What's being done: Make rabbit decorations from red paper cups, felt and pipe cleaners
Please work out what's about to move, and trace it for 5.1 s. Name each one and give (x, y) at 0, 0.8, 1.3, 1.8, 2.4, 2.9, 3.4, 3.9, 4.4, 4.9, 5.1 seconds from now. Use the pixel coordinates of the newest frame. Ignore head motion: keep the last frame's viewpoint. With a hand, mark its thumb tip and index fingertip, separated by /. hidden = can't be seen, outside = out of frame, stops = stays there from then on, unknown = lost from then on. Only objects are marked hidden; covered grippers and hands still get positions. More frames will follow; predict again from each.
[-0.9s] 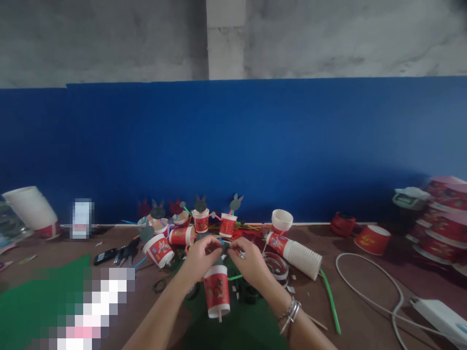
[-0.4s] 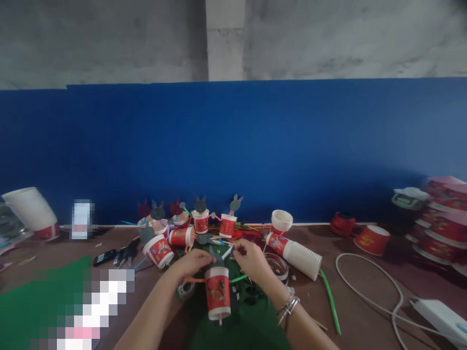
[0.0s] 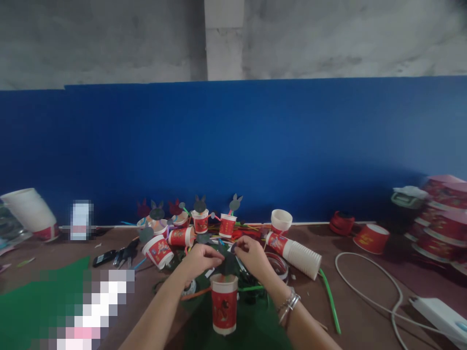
red paper cup rabbit with dark felt head and orange and green arms: (225, 299) (228, 301) (228, 300) (228, 302) (232, 303) (232, 306) (229, 308) (229, 288) (216, 286) (217, 268) (219, 275)
left hand: (224, 263)/(224, 260) (227, 264)/(226, 261) (226, 264)/(226, 260) (226, 264)/(226, 261) (229, 259)/(222, 255) (229, 257)/(219, 266) (232, 261)/(226, 268) (224, 249)/(218, 257) (224, 248)/(222, 241) (212, 234)/(211, 236) (217, 237)/(217, 236)
right hand: (236, 249)/(235, 249) (234, 250)/(234, 249) (234, 250)/(234, 249) (232, 250)/(232, 248) (235, 255)/(237, 242) (233, 258)/(232, 244) (233, 259)/(232, 245) (243, 242)/(239, 235) (257, 263)/(255, 260) (232, 244)/(230, 246) (236, 235)/(227, 247)

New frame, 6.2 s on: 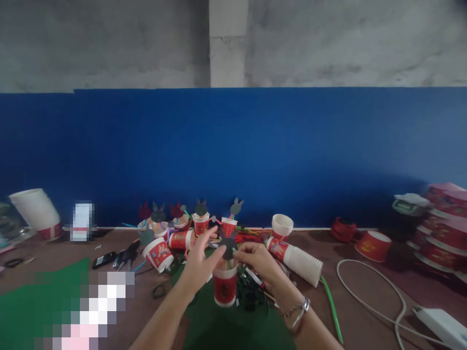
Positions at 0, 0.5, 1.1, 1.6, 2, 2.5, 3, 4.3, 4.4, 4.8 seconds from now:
red paper cup rabbit with dark felt head and orange and green arms: (225, 282) (230, 263) (229, 279) (229, 289) (234, 294) (233, 297) (244, 317) (214, 309) (209, 313) (185, 328)
left hand: (221, 245)/(219, 232) (217, 241)/(218, 243) (224, 245)/(221, 257) (222, 256)/(213, 261) (223, 248)/(216, 258) (223, 248)/(223, 257) (227, 267)/(218, 272) (201, 281)/(204, 280) (199, 281)/(202, 282) (201, 277)/(201, 277)
right hand: (233, 252)/(238, 258) (243, 240)/(249, 247) (235, 248)/(241, 254) (233, 254)/(240, 259) (236, 252)/(245, 257) (237, 249)/(245, 257) (239, 262)/(251, 265) (235, 271)/(239, 284) (237, 269)/(236, 281) (240, 305)/(233, 299)

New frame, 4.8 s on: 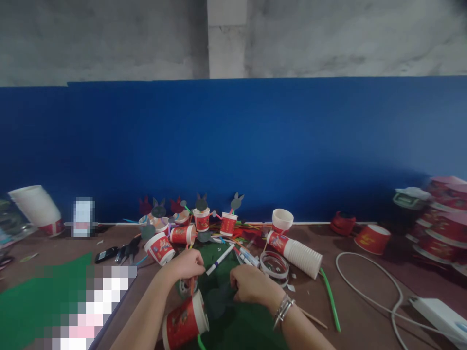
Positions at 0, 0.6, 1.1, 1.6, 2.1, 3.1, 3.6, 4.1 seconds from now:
red paper cup rabbit with dark felt head and orange and green arms: (187, 319) (198, 324) stops
small piece of white double-sided tape: hidden hidden hidden (257, 244) (238, 240) (232, 241) stops
left hand: (202, 270)/(202, 270) (231, 276)/(239, 250) (228, 248)/(232, 245) (219, 238)/(224, 241) (233, 254)/(238, 235) (228, 250)/(234, 243) (228, 247)/(230, 250) (228, 249)/(229, 253)
right hand: (240, 297)/(233, 291) (238, 264)/(234, 264) (269, 264)/(267, 264) (262, 251)/(261, 254) (241, 247)/(236, 248) (235, 248)/(229, 253) (233, 247)/(227, 256) (231, 247)/(240, 263)

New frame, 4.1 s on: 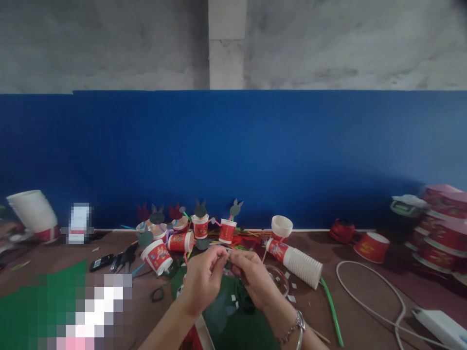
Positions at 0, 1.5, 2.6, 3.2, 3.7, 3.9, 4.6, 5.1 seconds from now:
left hand: (227, 257)/(228, 262) (204, 233)/(222, 240) unknown
right hand: (229, 256)/(238, 272) (218, 272)/(218, 278) (230, 264)/(229, 254) (229, 253)/(230, 262) (233, 249)/(231, 257) (231, 253)/(228, 257) (231, 258)/(226, 264) (233, 261)/(228, 265)

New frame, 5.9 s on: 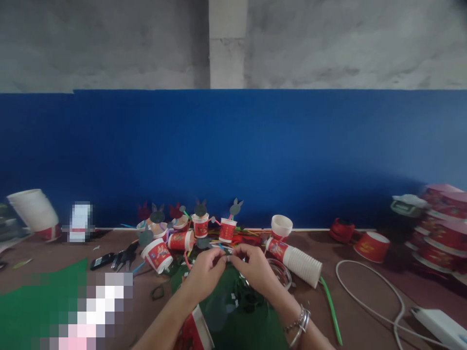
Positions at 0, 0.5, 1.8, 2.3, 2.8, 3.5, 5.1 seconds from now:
red paper cup rabbit with dark felt head and orange and green arms: (195, 332) (195, 332) (195, 332) (195, 332) (195, 332) (202, 319) (207, 276)
left hand: (227, 256)/(227, 267) (227, 259)/(226, 267) (224, 260)/(223, 265) (218, 262)/(218, 265) (221, 261)/(220, 265) (212, 280)/(219, 269) (202, 243)/(201, 240)
right hand: (232, 257)/(232, 262) (232, 255)/(232, 260) (236, 255)/(233, 259) (236, 267)/(227, 262) (229, 264)/(224, 262) (234, 255)/(231, 248) unknown

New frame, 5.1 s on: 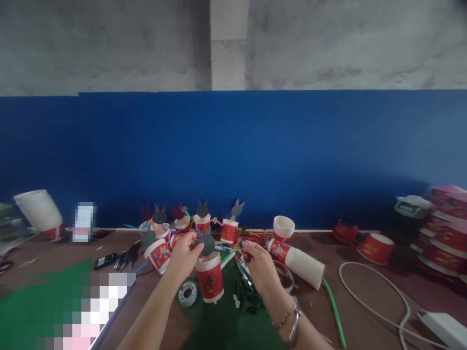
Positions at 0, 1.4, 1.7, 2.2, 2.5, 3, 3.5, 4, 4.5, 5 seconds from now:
red paper cup rabbit with dark felt head and orange and green arms: (209, 276) (224, 290) (222, 285) (219, 289) (218, 289) (216, 293) (219, 292) (223, 287) (224, 289) (218, 270)
small piece of white double-sided tape: hidden (242, 245) (239, 249) (230, 250) (230, 250) hidden hidden hidden hidden hidden
left hand: (204, 243)/(203, 241) (219, 259)/(220, 255) (219, 259)/(220, 256) (221, 259)/(222, 260) (220, 259)/(221, 261) (221, 263)/(222, 263) (222, 261)/(223, 250) (224, 258)/(225, 249) (225, 256)/(224, 248) (213, 240)/(211, 240)

